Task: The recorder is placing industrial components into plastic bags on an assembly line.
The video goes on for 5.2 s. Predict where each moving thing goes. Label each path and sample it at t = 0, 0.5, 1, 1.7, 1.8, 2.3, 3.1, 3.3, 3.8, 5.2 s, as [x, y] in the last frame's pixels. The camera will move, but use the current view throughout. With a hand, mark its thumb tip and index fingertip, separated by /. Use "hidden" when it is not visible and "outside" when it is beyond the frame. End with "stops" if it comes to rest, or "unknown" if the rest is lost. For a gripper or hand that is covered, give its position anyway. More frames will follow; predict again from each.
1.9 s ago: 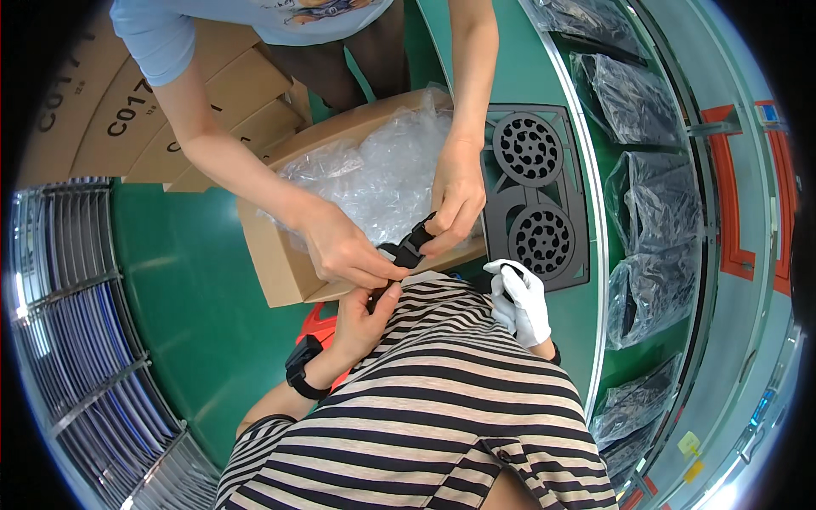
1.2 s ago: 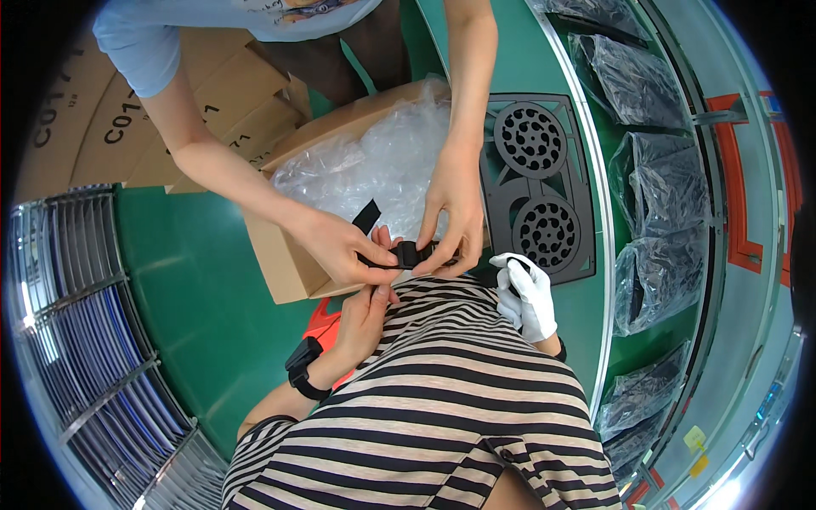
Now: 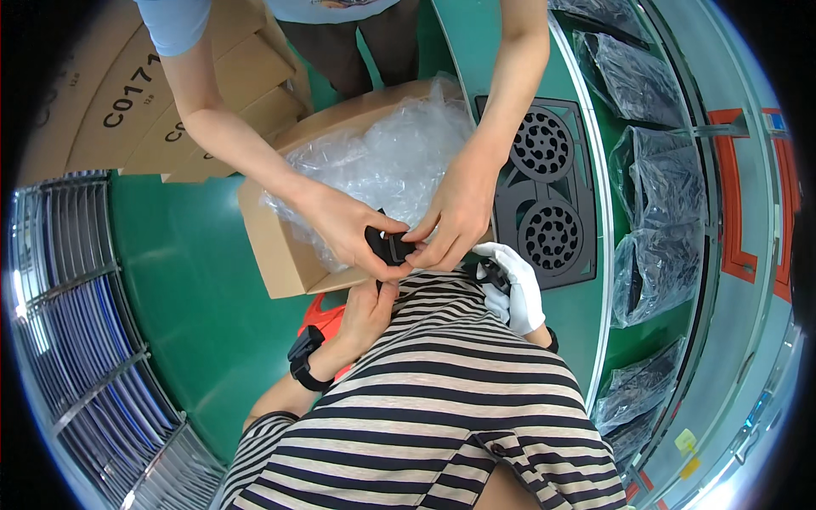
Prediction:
black webbing strap with buckle: [391, 247] [389, 238] [388, 239] [375, 251] [367, 253] [374, 240] [349, 237] [352, 239] [362, 246] [365, 226]
left hand: [391, 278]/[392, 278] [392, 277]/[392, 269] [383, 285]/[385, 288] [364, 271]/[370, 247] [350, 271]/[363, 246] [362, 272]/[371, 254] [342, 265]/[350, 272] [337, 258]/[346, 259] [344, 251]/[343, 267] [343, 240]/[350, 247]
right hand: [499, 253]/[480, 249] [501, 249]/[483, 245] [506, 239]/[487, 235] [500, 226]/[480, 226] [495, 225]/[474, 224] [504, 225]/[484, 223] [499, 220]/[478, 221] [500, 222]/[479, 222] [500, 218]/[478, 218] [500, 216]/[480, 214]

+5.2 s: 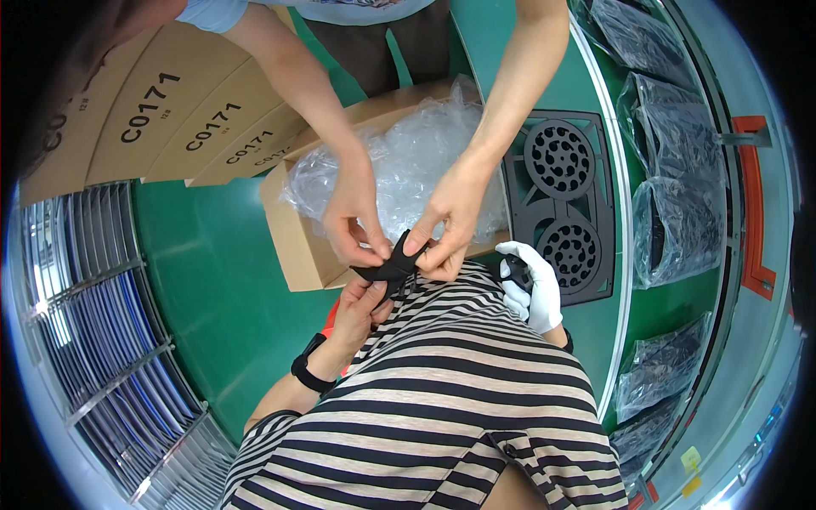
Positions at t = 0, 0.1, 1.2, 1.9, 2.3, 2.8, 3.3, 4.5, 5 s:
black webbing strap with buckle: [398, 265] [399, 265] [388, 251] [380, 240] [380, 244] [381, 241] [381, 236] [376, 226] [373, 223]
left hand: [379, 278]/[386, 283] [383, 278]/[389, 283] [376, 269]/[380, 282] [373, 266]/[377, 281] [374, 266]/[379, 280] [374, 266]/[378, 280] [376, 267]/[379, 283] [379, 262]/[381, 277] [381, 260]/[382, 273]

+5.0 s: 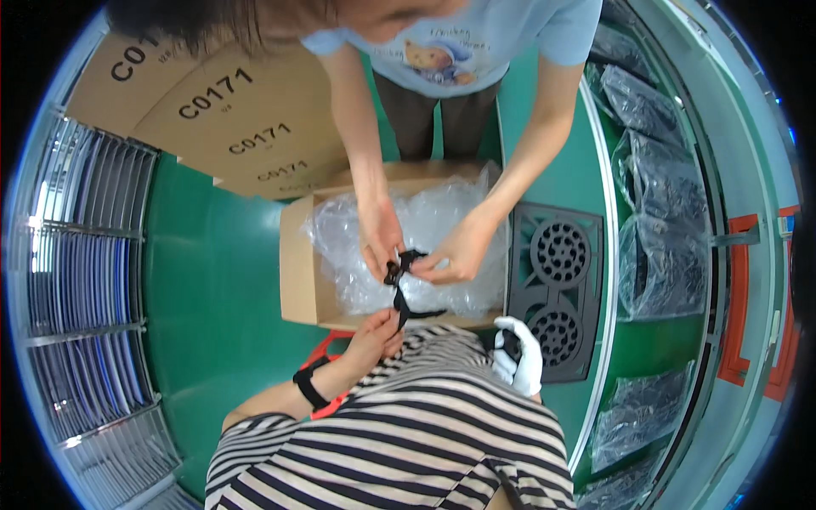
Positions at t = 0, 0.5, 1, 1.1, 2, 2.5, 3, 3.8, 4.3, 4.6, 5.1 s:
black webbing strap with buckle: [396, 283] [397, 280] [402, 282] [399, 282] [381, 300] [379, 309] [381, 320] [372, 325] [372, 331] [363, 343] [366, 350]
left hand: [397, 316]/[396, 327] [398, 317]/[396, 330] [399, 317]/[398, 329] [393, 317]/[393, 329] [384, 335]/[384, 348] [384, 340]/[386, 350] [383, 345]/[385, 354] [384, 353]/[384, 364] [384, 358]/[386, 371] [386, 359]/[389, 370] [385, 366]/[385, 379]
right hand: [517, 325]/[500, 324] [519, 328]/[500, 325] [518, 330]/[500, 328] [506, 341]/[495, 331] [513, 347]/[498, 342] [515, 353]/[498, 347] [514, 357]/[496, 352] [512, 368]/[495, 362] [513, 372]/[495, 367] [514, 375]/[495, 370] [498, 389]/[485, 376]

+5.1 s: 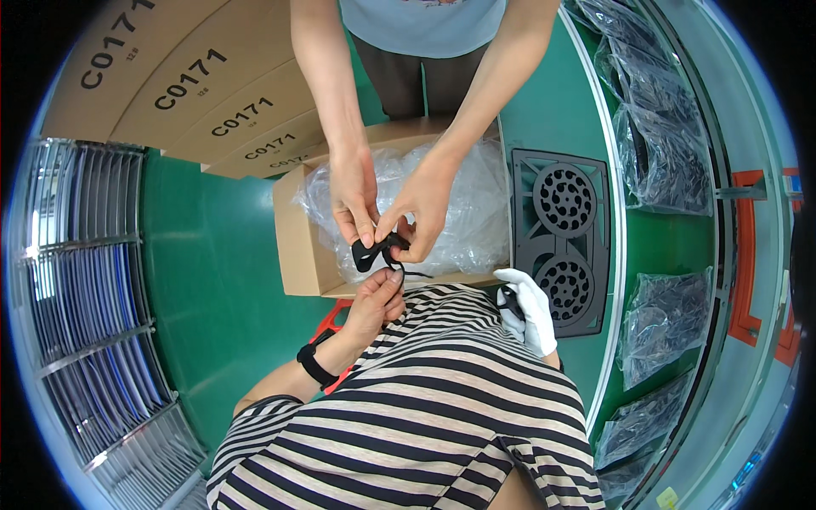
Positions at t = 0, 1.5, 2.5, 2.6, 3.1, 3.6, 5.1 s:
black webbing strap with buckle: [376, 252] [397, 284] [451, 304] [452, 306] [435, 323] [442, 328] [405, 322]
left hand: [396, 272]/[396, 288] [418, 310]/[417, 319] [431, 321]/[419, 304] [431, 327]/[420, 304] [416, 350]/[419, 325] [419, 348]/[424, 342] [405, 342]/[407, 324]
right hand: [516, 284]/[501, 275] [421, 315]/[424, 312] [447, 325]/[452, 336] [447, 327]/[451, 336] [442, 340]/[440, 346] [442, 343]/[437, 342] [449, 354]/[444, 354]

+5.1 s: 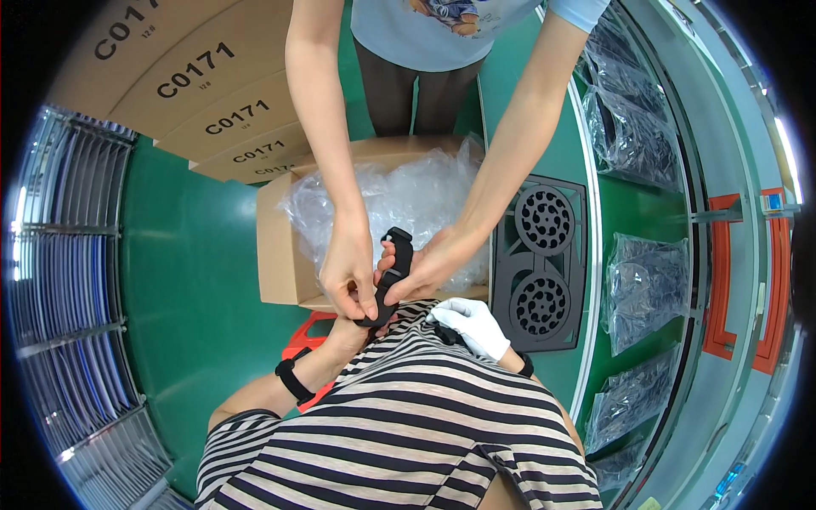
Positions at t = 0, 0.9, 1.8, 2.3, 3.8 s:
black webbing strap with buckle: [390, 280] [382, 297] [381, 269] [351, 266] [380, 259]
left hand: [390, 300]/[392, 286] [363, 326]/[361, 307] [364, 281]/[362, 259] [356, 282]/[325, 260] [389, 270]/[365, 281]
right hand: [435, 313]/[430, 318] [485, 297]/[469, 307] [526, 309]/[510, 311] [553, 317]/[539, 318] [502, 300]/[479, 300]

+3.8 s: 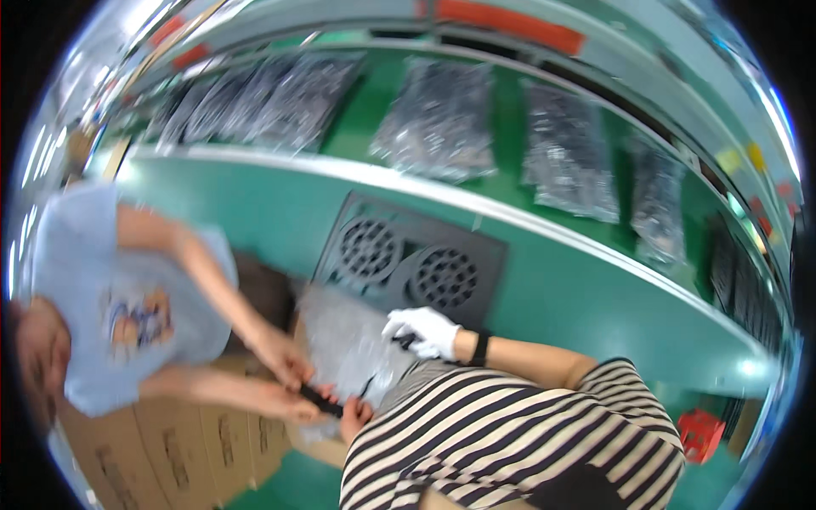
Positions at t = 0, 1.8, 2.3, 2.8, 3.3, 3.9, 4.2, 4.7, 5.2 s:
black webbing strap with buckle: [325, 404] [326, 437] [324, 445] [337, 462] [346, 466] [347, 475] [356, 493] [339, 508] outside
left hand: [350, 392]/[353, 415] [403, 376]/[391, 367] [410, 379]/[402, 367] [401, 447]/[386, 434] [368, 492]/[345, 483] [392, 495]/[380, 487] outside [287, 505]/[284, 509] outside
right hand: [394, 315]/[387, 337] [412, 370]/[419, 372] [415, 373]/[419, 374] [431, 337]/[437, 366] [427, 345]/[432, 375] [417, 364]/[434, 378] [418, 374]/[438, 386] [428, 383]/[446, 393] [447, 372]/[465, 380]

